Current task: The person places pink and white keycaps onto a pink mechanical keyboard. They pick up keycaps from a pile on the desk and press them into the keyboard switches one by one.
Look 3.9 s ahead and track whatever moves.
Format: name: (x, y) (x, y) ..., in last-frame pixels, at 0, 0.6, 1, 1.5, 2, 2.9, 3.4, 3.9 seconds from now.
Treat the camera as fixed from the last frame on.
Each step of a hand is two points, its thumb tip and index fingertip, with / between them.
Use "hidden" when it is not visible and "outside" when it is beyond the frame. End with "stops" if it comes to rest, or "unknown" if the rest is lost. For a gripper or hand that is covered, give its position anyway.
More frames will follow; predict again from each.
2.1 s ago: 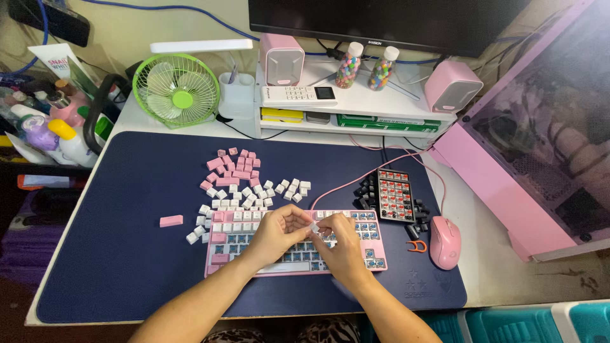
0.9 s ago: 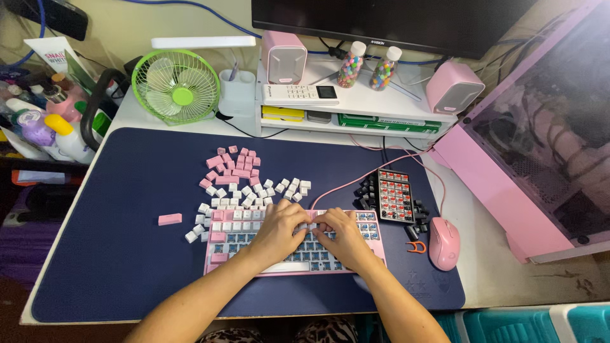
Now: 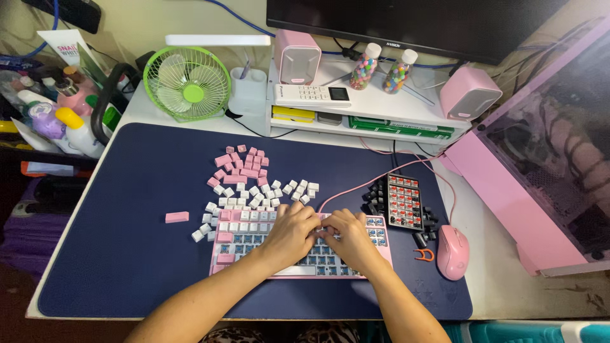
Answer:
long pink keycap: (177, 217) (177, 217) (177, 217) (182, 217) (176, 218) (230, 241) (234, 235) (231, 242)
left hand: (316, 235)/(319, 227) (305, 226)/(300, 225) (230, 214)/(233, 209) (180, 221)/(187, 211) (180, 222)/(185, 210) (219, 250)/(227, 236) (224, 236)/(230, 231) (223, 245)/(226, 239)
right hand: (321, 235)/(322, 230) (308, 225)/(307, 221) (269, 221)/(269, 219) (255, 210)/(252, 209) (244, 219)/(241, 216) (238, 250)/(237, 237) (246, 237)/(242, 231) (237, 247)/(240, 239)

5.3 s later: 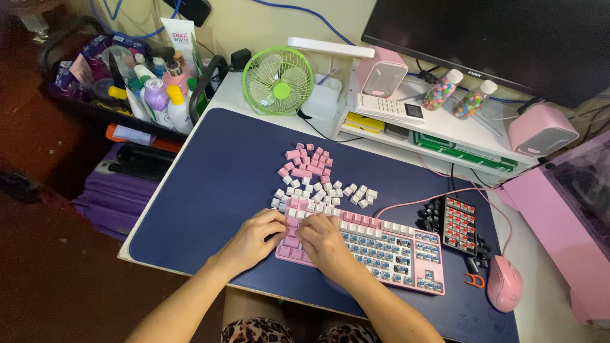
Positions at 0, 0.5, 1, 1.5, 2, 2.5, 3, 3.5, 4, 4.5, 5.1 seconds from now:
long pink keycap: (292, 232) (292, 231) (292, 229) (290, 227) (291, 227) (296, 229) (293, 229) (275, 187) (270, 179) stops
left hand: (284, 238)/(285, 234) (284, 238)/(284, 235) (285, 236)/(285, 233) (283, 236)/(281, 232) (285, 238)/(281, 228) (287, 238)/(285, 231) (286, 238)/(289, 228) (269, 195)/(271, 187) (267, 184)/(267, 179) (277, 174)/(278, 165) (292, 165)/(298, 156)
right hand: (299, 240)/(298, 237) (302, 241)/(298, 238) (302, 240)/(297, 239) (301, 239)/(297, 236) (306, 232)/(300, 226) (300, 241)/(298, 230) (302, 241)/(299, 232) (312, 190)/(312, 185) (330, 175)/(327, 171) (335, 171)/(331, 166) (346, 184)/(344, 179)

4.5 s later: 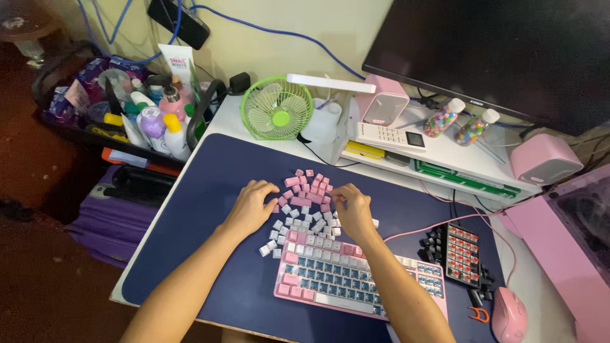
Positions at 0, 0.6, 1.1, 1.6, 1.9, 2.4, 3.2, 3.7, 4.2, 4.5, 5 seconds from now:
left hand: (276, 201)/(277, 192) (291, 191)/(297, 181) (310, 216)/(316, 209) (340, 223)/(347, 215) (341, 217)/(348, 210) (288, 221)/(294, 211) (278, 253)/(275, 202) (282, 245)/(276, 192) (286, 234)/(279, 187) (264, 243)/(266, 204) (269, 238)/(268, 219)
right hand: (335, 198)/(331, 193) (347, 210)/(344, 205) (358, 224)/(358, 223) (388, 241)/(386, 227) (401, 255)/(398, 247) (382, 265)/(379, 259) (308, 230)/(304, 227) (313, 232)/(307, 231) (311, 227)/(306, 222) (302, 221)/(299, 215) (282, 216)/(280, 206)

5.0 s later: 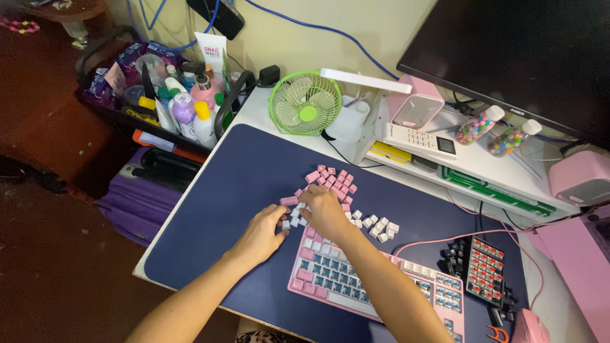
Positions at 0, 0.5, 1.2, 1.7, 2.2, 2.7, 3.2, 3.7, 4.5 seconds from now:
white keycap: (302, 206) (299, 211) (311, 230) (321, 254) (318, 258) hidden hidden hidden hidden
left hand: (287, 233)/(288, 214) (292, 232)/(291, 211) (312, 234)/(310, 225) (307, 250)/(308, 244) (303, 256)/(306, 248) (307, 261)/(313, 257) (301, 249)/(308, 245) (280, 232)/(283, 218) (289, 217)/(292, 205)
right hand: (301, 212)/(300, 203) (298, 217)/(297, 208) (313, 240)/(315, 228) (323, 265)/(324, 252) (320, 267)/(320, 258) (319, 265)/(321, 264) (326, 266)/(322, 265) (319, 238)/(313, 234) (320, 239)/(317, 232)

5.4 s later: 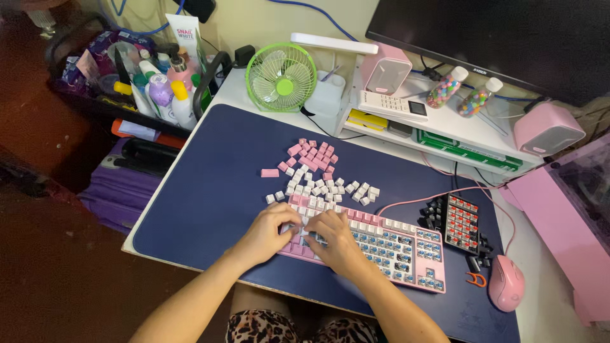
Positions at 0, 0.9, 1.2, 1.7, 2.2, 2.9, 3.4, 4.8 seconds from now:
white keycap: (270, 198) (270, 198) (270, 198) (270, 198) (270, 198) (272, 199) (283, 206) (307, 242)
left hand: (293, 231)/(300, 223) (293, 235)/(298, 235) (291, 237)/(296, 235) (292, 235)/(298, 235) (292, 238)/(295, 238) (270, 209)/(269, 194) (283, 214)/(279, 209) (295, 246)/(301, 246)
right hand: (306, 240)/(307, 231) (308, 241)/(307, 239) (306, 241)/(305, 238) (307, 238)/(307, 235) (306, 239)/(306, 238) (306, 229)/(305, 227) (310, 227)/(308, 215) (314, 250)/(310, 245)

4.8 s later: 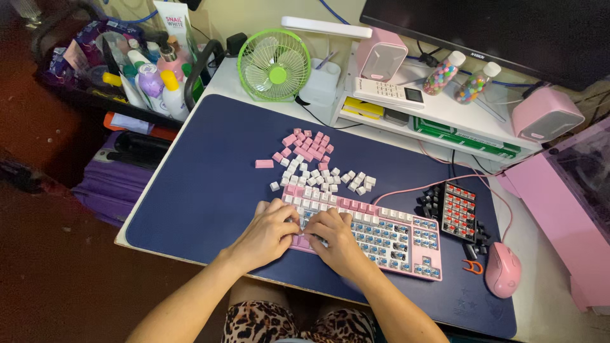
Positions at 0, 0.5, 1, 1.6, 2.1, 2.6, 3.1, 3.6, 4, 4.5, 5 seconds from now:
white keycap: hidden hidden hidden (291, 167) (294, 165) (304, 181) (311, 207) (307, 211) hidden hidden hidden
left hand: (291, 236)/(297, 236) (290, 235)/(296, 236) (272, 202)/(275, 193) (293, 172)/(287, 171) (285, 165)/(291, 163) (301, 190)/(303, 177) (305, 211)/(306, 204) (298, 215)/(300, 210) (297, 215)/(301, 213) (295, 210)/(299, 209) (269, 184)/(275, 177)
right hand: (310, 240)/(306, 235) (315, 247)/(309, 239) (316, 217)/(313, 212) (313, 189)/(310, 184) (315, 189)/(312, 185) (309, 195)/(306, 180) (314, 215)/(314, 204) (310, 219)/(310, 213) (311, 219)/(309, 214) (311, 221)/(310, 219) (308, 209)/(307, 206)

